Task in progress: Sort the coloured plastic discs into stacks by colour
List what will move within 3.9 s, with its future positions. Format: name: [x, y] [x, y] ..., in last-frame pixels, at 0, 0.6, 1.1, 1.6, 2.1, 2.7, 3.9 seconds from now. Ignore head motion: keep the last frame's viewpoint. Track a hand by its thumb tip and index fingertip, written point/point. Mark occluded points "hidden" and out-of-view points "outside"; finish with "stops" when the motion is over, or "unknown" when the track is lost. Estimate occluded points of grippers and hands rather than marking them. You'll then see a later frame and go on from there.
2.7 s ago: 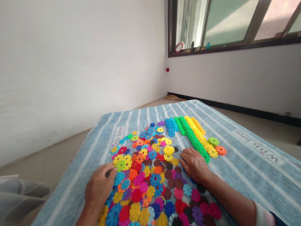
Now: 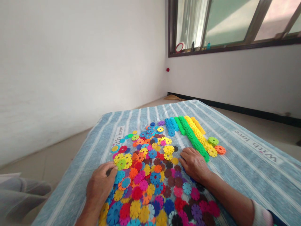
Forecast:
large yellow plastic disc: [169, 150] [169, 150] [167, 149] [169, 149] [170, 149] [170, 149] [212, 150]
right hand: [180, 158]/[182, 161] [180, 157]/[182, 160] [164, 151]/[169, 150] [167, 152]/[170, 150] [173, 152]/[173, 150] [169, 153]/[169, 150] [215, 153]/[211, 153]

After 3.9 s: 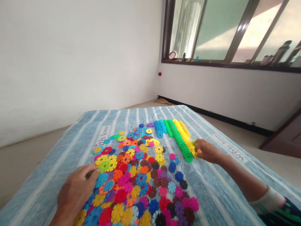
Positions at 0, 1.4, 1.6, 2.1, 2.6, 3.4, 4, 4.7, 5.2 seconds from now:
large yellow plastic disc: [159, 149] [159, 149] [159, 149] [159, 149] [159, 152] [158, 151] [181, 150] [199, 155] [200, 161]
right hand: [198, 155]/[195, 156] [174, 165]/[175, 167] [170, 164]/[172, 167] [158, 159]/[164, 159] [161, 158]/[164, 158] [156, 155]/[161, 151] [179, 150]/[180, 151] [200, 157]/[197, 157] [199, 150]/[197, 151]

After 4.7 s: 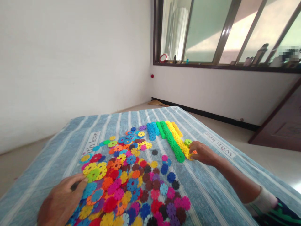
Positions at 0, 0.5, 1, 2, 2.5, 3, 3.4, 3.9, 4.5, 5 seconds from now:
small yellow plastic disc: [154, 164] [154, 164] [154, 164] [154, 164] [151, 166] [150, 167] [152, 167] [151, 168] [152, 163] [182, 134]
left hand: [83, 177]/[86, 179] [84, 179]/[87, 180] [84, 181]/[87, 182] [84, 183]/[88, 184] [84, 183]/[88, 184] [85, 183]/[88, 183] [85, 183]/[89, 183] [84, 183]/[88, 183] [84, 180]/[87, 181] [83, 178]/[88, 180]
right hand: [192, 157]/[190, 157] [190, 150]/[189, 152] [166, 168]/[166, 170] [158, 165]/[157, 164] [154, 166]/[152, 166] [156, 168]/[149, 166] [157, 170]/[154, 167] [156, 168]/[156, 170] [155, 164]/[154, 163] [184, 135]/[182, 134]

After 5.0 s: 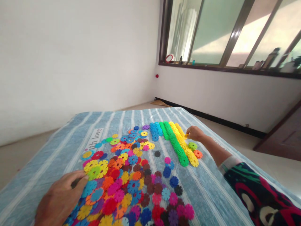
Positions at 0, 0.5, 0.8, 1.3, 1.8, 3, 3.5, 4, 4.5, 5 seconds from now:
left hand: [84, 174]/[88, 176] [82, 175]/[85, 177] [85, 174]/[88, 176] [85, 180]/[88, 181] [83, 182]/[87, 182] [83, 175]/[86, 177] [82, 174]/[85, 176] [81, 176]/[85, 177] [83, 180]/[86, 181] [84, 181]/[88, 182]
right hand: [188, 137]/[186, 136] [188, 141]/[185, 138] [187, 141]/[186, 136] [183, 141]/[182, 138] [135, 203]/[137, 198] [136, 205]/[142, 192] [143, 192]/[146, 187] [146, 190]/[148, 186] [150, 186]/[151, 185] [153, 186]/[155, 177]

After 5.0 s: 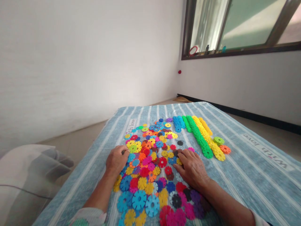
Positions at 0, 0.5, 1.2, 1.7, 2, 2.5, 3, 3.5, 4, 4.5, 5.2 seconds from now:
small yellow plastic disc: [179, 161] [179, 161] [179, 161] [179, 161] [179, 161] [180, 159] [184, 150] [175, 157] [169, 156] [169, 154] [209, 130]
right hand: [175, 165]/[177, 158] [176, 162]/[177, 160] [175, 161]/[177, 158] [175, 161]/[177, 158] [175, 161]/[177, 158] [177, 161]/[178, 160] [182, 152]/[183, 149] [175, 159]/[173, 155] [169, 157]/[172, 158] [172, 156]/[172, 153] [209, 131]/[209, 131]

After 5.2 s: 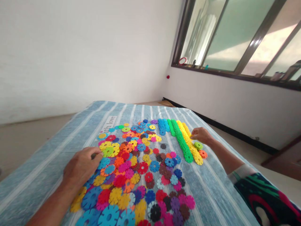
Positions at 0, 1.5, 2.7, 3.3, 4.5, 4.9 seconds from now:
small yellow plastic disc: [192, 137] [193, 138] [190, 147] stops
large light blue plastic disc: [126, 220] [126, 220] [126, 220] [126, 220] [131, 224] outside
left hand: [100, 153]/[101, 154] [100, 152]/[102, 153] [101, 157]/[105, 158] stops
right hand: [192, 137]/[192, 137] [194, 141]/[192, 136] [144, 189]/[146, 195] [137, 198]/[139, 202] outside/[134, 225] outside

